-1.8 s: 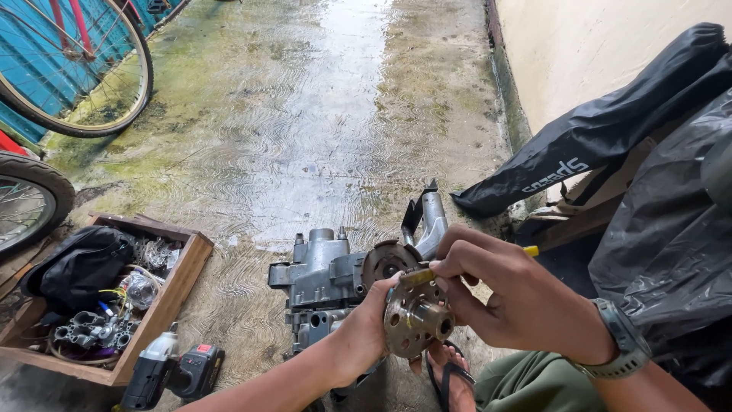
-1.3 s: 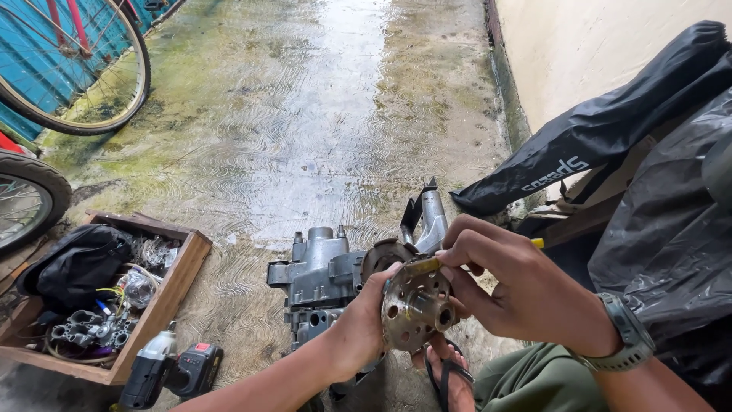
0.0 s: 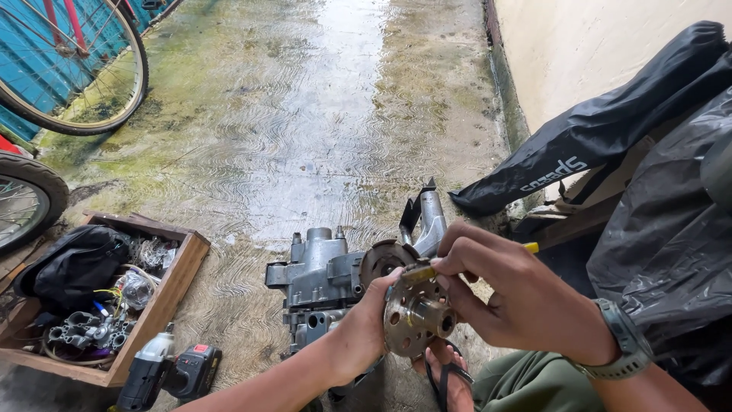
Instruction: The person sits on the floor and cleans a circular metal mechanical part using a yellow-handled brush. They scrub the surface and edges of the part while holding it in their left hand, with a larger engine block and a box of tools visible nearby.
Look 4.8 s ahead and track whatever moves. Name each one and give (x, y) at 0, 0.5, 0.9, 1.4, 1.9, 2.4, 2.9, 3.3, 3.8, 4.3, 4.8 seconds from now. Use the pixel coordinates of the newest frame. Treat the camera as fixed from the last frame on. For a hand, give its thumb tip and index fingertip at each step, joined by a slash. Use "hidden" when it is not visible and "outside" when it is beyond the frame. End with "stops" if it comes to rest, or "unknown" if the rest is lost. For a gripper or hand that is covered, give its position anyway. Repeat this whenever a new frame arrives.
left hand: (406, 267)/(452, 312) (400, 263)/(458, 288) (399, 264)/(445, 295) (403, 262)/(459, 306) (409, 263)/(456, 286) (406, 266)/(451, 313) (404, 263)/(451, 297) (406, 267)/(453, 302) (403, 261)/(456, 291) (408, 269)/(451, 291) (402, 261)/(450, 290)

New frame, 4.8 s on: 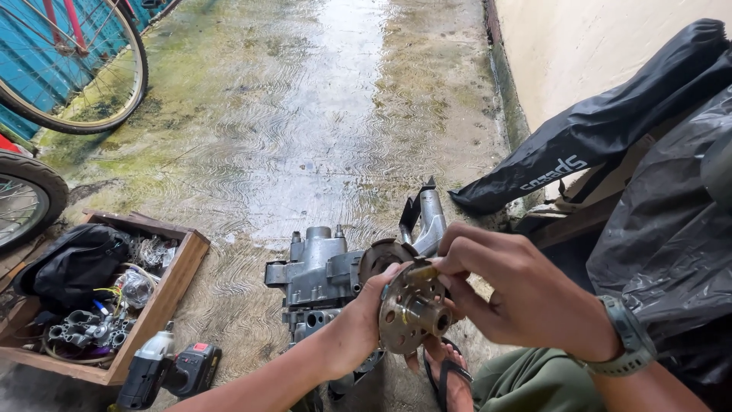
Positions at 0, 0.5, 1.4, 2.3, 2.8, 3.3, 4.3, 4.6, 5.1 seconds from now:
yellow-handled brush: (460, 265) (458, 269) (455, 275) (461, 266) (457, 276) (460, 270) (460, 267) (460, 267) (454, 280)
left hand: (401, 260)/(449, 289) (403, 264)/(453, 291) (407, 267)/(455, 315) (403, 262)/(449, 288) (403, 264)/(451, 317) (401, 260)/(447, 297) (401, 260)/(451, 287) (404, 262)/(452, 292) (409, 265)/(452, 312)
right hand: (445, 275)/(452, 277) (441, 281)/(446, 282) (440, 287)/(440, 286) (447, 276)/(454, 280) (441, 286)/(447, 290) (443, 283)/(450, 285) (449, 275)/(454, 283) (448, 278)/(452, 282) (439, 290)/(437, 294)

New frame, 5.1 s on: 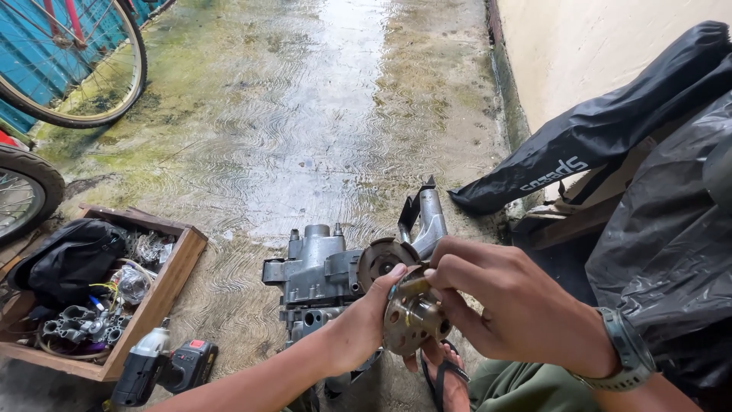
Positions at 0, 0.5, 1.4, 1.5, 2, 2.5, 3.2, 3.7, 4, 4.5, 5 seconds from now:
yellow-handled brush: (454, 279) (461, 265) (455, 278) (461, 268) (456, 279) (463, 266) (460, 271) (458, 273) (460, 268) (457, 276) (457, 280)
left hand: (408, 264)/(451, 312) (403, 257)/(451, 285) (406, 260)/(450, 310) (402, 259)/(447, 281) (406, 261)/(449, 319) (402, 259)/(448, 278) (401, 257)/(442, 291) (403, 258)/(444, 291) (397, 254)/(444, 285) (404, 262)/(440, 283) (400, 260)/(443, 272)
right hand: (439, 290)/(437, 293) (449, 277)/(459, 281) (440, 289)/(446, 290) (450, 282)/(455, 282) (439, 290)/(444, 293) (454, 273)/(457, 278) (444, 280)/(460, 280) (438, 283)/(453, 281) (441, 277)/(453, 275) (440, 285)/(450, 283) (438, 287)/(449, 285)

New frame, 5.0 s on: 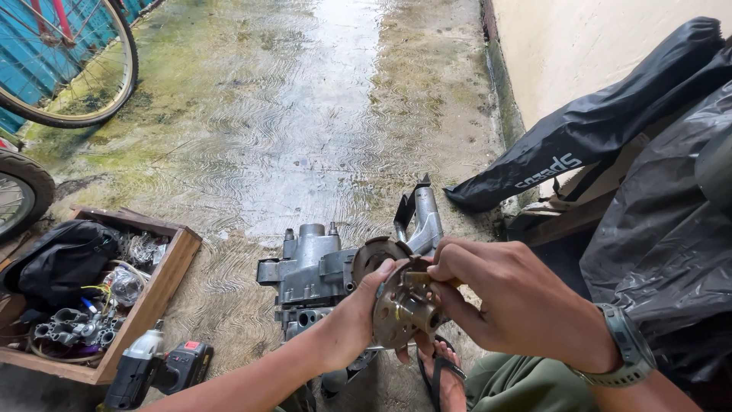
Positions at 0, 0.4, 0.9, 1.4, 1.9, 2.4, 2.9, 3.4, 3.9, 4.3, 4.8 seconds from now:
left hand: (395, 260)/(438, 272) (390, 256)/(445, 266) (384, 254)/(439, 259) (400, 263)/(441, 274) (396, 260)/(440, 278) (400, 259)/(448, 286) (403, 265)/(444, 273) (401, 263)/(443, 283) (401, 261)/(444, 283) (402, 264)/(446, 292) (398, 261)/(446, 285)
right hand: (433, 287)/(444, 285) (437, 287)/(450, 282) (437, 290)/(454, 284) (436, 292)/(452, 288) (437, 288)/(450, 285) (437, 293)/(450, 288) (439, 291)/(447, 286) (441, 290)/(451, 288) (440, 288)/(449, 283) (437, 292)/(447, 289) (448, 283)/(454, 277)

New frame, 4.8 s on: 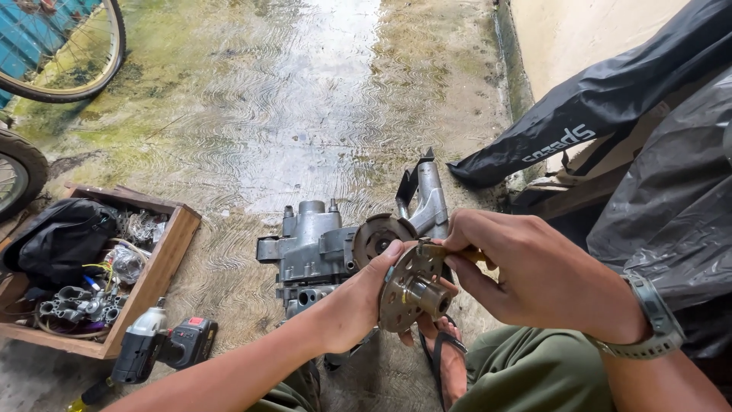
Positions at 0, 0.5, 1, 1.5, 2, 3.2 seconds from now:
left hand: (401, 239)/(451, 264) (406, 241)/(451, 277) (404, 238)/(451, 258) (403, 241)/(450, 263) (404, 239)/(451, 280) (404, 240)/(453, 274)

